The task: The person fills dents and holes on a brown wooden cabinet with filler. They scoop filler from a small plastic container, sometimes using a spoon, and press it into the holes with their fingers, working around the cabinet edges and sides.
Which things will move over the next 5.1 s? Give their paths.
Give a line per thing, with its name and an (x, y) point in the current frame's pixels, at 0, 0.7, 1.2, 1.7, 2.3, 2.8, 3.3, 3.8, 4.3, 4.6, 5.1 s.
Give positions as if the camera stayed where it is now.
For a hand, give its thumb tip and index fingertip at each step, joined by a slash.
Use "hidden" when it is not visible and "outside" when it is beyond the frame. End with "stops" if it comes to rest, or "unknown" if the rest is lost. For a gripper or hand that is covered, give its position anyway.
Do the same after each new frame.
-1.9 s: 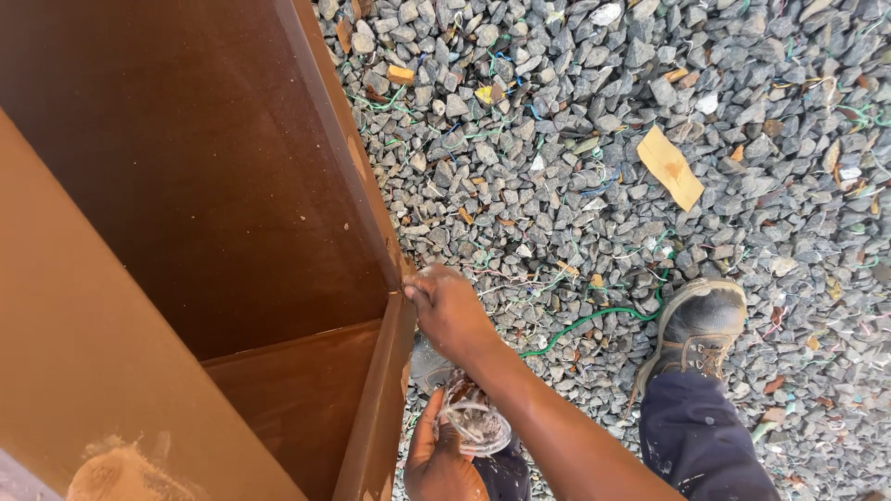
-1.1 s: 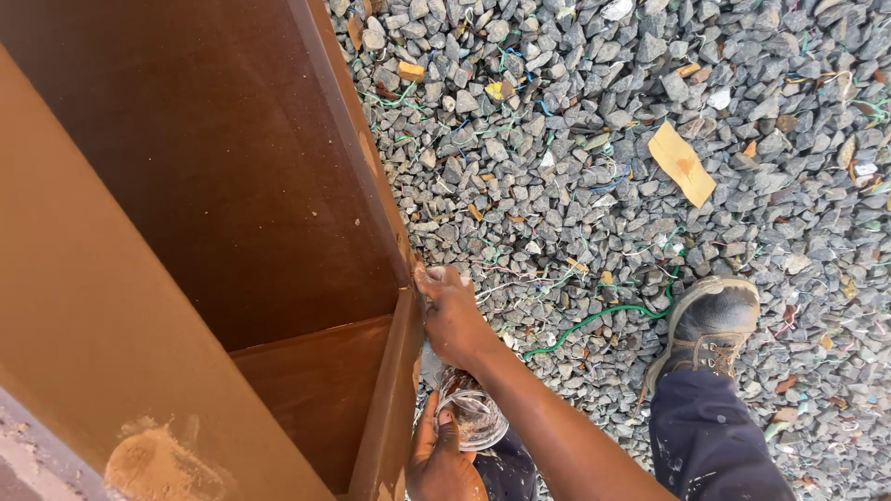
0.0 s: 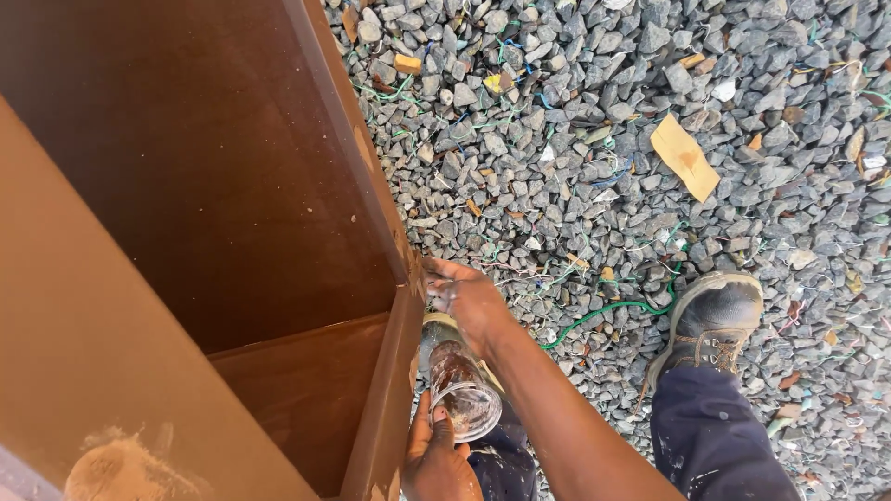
clear plastic cup of brown filler: (462, 395) (469, 397) (475, 403) (460, 384) (462, 385) (462, 384) (478, 381) (596, 410) (620, 424) (610, 419) (615, 428)
metal spoon: (457, 390) (468, 391) (479, 392) (449, 373) (441, 364) (437, 355) (459, 346) (595, 355) (656, 378) (640, 388) (648, 379)
left hand: (440, 409)/(426, 396) (445, 407)/(433, 392) (452, 407)/(440, 389) (442, 398)/(436, 384) (453, 401)/(468, 402) (456, 402)/(477, 404) (484, 400)/(503, 400) (515, 424)/(549, 380) (565, 396)/(599, 383) (573, 407)/(598, 384) (575, 413)/(604, 396)
right hand: (438, 294)/(419, 268) (450, 282)/(423, 253) (452, 310)/(407, 282) (457, 279)/(430, 246) (438, 283)/(429, 282) (442, 285)/(424, 261) (496, 336)/(504, 320) (649, 426)/(619, 403) (664, 480)/(654, 475) (644, 453)/(655, 457) (639, 453)/(656, 459)

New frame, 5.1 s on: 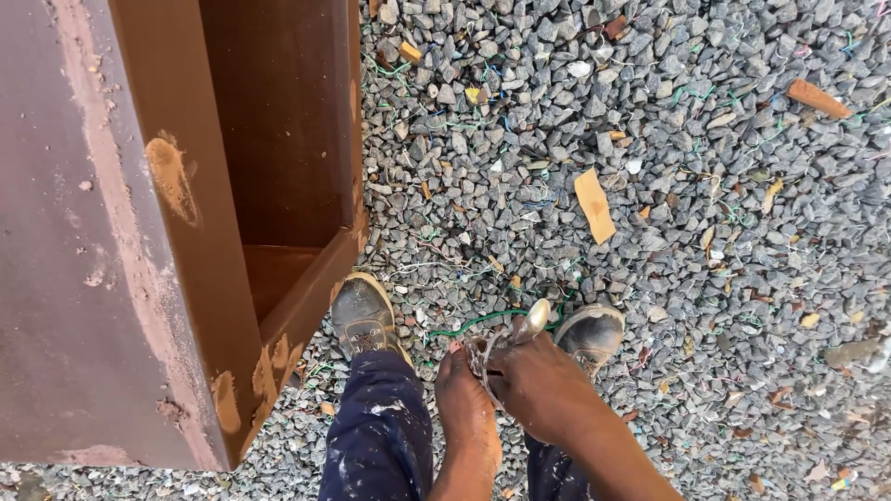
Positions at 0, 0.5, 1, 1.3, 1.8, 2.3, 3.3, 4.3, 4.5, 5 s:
clear plastic cup of brown filler: (480, 365) (479, 353) (456, 344) (444, 337) (392, 327) (442, 303) (466, 302) stops
metal spoon: (515, 333) (529, 332) (476, 295) (461, 290) (434, 336) (510, 319) (526, 343) stops
left hand: (455, 347)/(480, 341) (451, 324)/(468, 322) (432, 310)/(449, 314) (421, 308)/(438, 306) (370, 295)/(397, 291) (419, 278)/(444, 275) (458, 285)/(469, 286) (454, 278)/(461, 278) (459, 279)/(466, 278) (457, 284)/(458, 275)
right hand: (491, 375)/(502, 386) (488, 383)/(493, 382) (472, 349)/(487, 334) (457, 338)/(451, 337) (450, 256)/(442, 259) (381, 223)/(382, 215) (365, 226)/(361, 215) (373, 221)/(364, 209) stops

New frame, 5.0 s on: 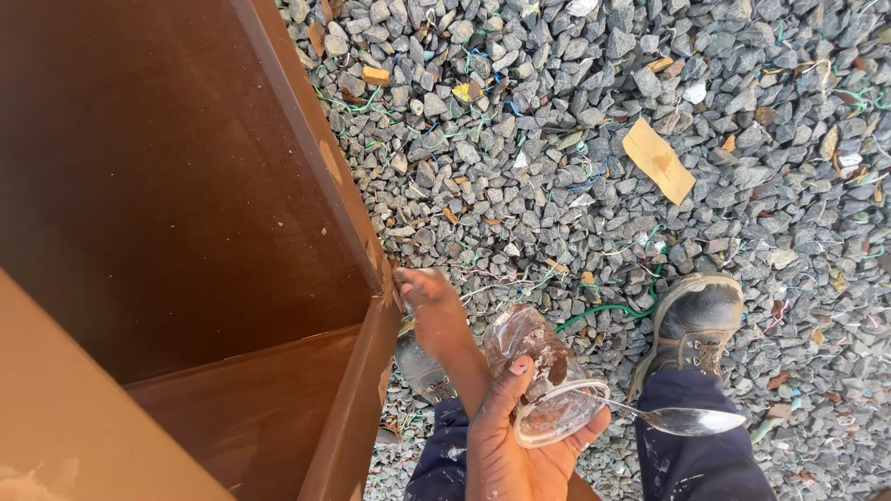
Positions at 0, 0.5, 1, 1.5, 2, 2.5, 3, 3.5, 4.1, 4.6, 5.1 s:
clear plastic cup of brown filler: (544, 376) (530, 388) outside hidden hidden hidden hidden hidden hidden hidden hidden
metal spoon: (640, 412) (634, 406) outside hidden hidden hidden hidden hidden hidden hidden hidden
left hand: (524, 366)/(522, 339) (505, 377)/(504, 342) outside unknown
right hand: (408, 287)/(399, 272) (558, 346)/(447, 340) outside unknown

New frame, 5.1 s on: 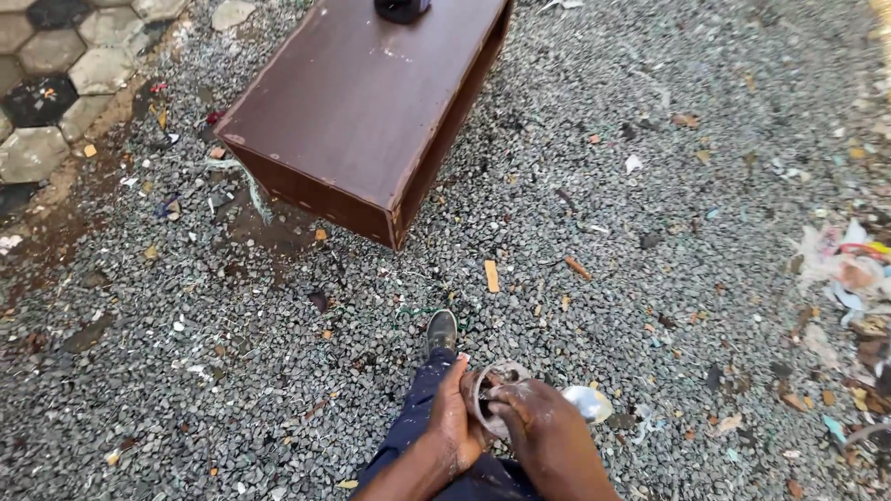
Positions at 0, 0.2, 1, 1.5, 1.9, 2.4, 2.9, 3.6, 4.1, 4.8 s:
clear plastic cup of brown filler: (491, 395) (500, 306) (662, 146) (754, 69) outside outside outside outside outside outside
metal spoon: (562, 402) (563, 297) (699, 118) (790, 31) outside outside outside outside outside outside
left hand: (463, 354)/(492, 378) (476, 269)/(498, 290) (642, 114)/(662, 130) (723, 50)/(752, 58) outside outside outside outside outside outside
right hand: (497, 406)/(491, 398) (509, 307)/(500, 301) (696, 117)/(687, 112) (796, 28)/(788, 37) outside outside outside outside outside outside

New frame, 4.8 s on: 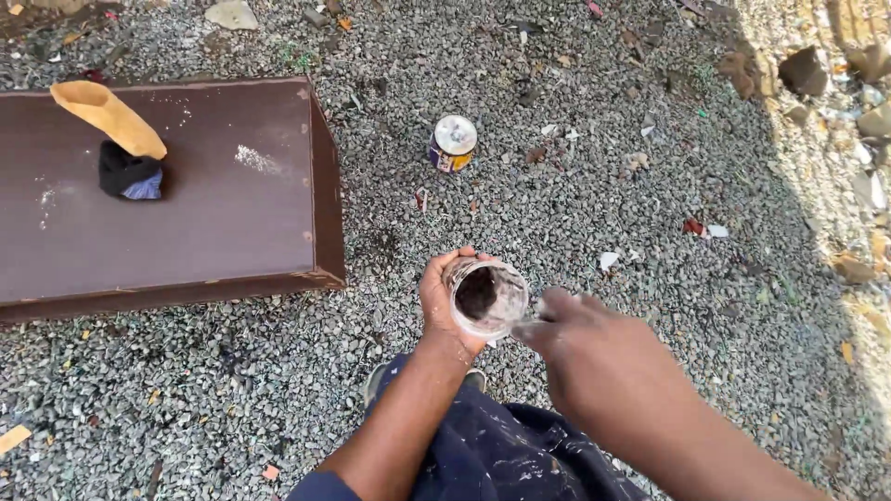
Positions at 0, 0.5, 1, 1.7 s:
clear plastic cup of brown filler: (486, 296) (503, 259) (429, 115) outside
metal spoon: (519, 327) (536, 269) (432, 76) outside
left hand: (459, 254)/(467, 253) (475, 219)/(483, 222) (403, 83)/(415, 85) outside
right hand: (566, 347)/(516, 321) (554, 298)/(538, 296) (442, 98)/(442, 100) outside

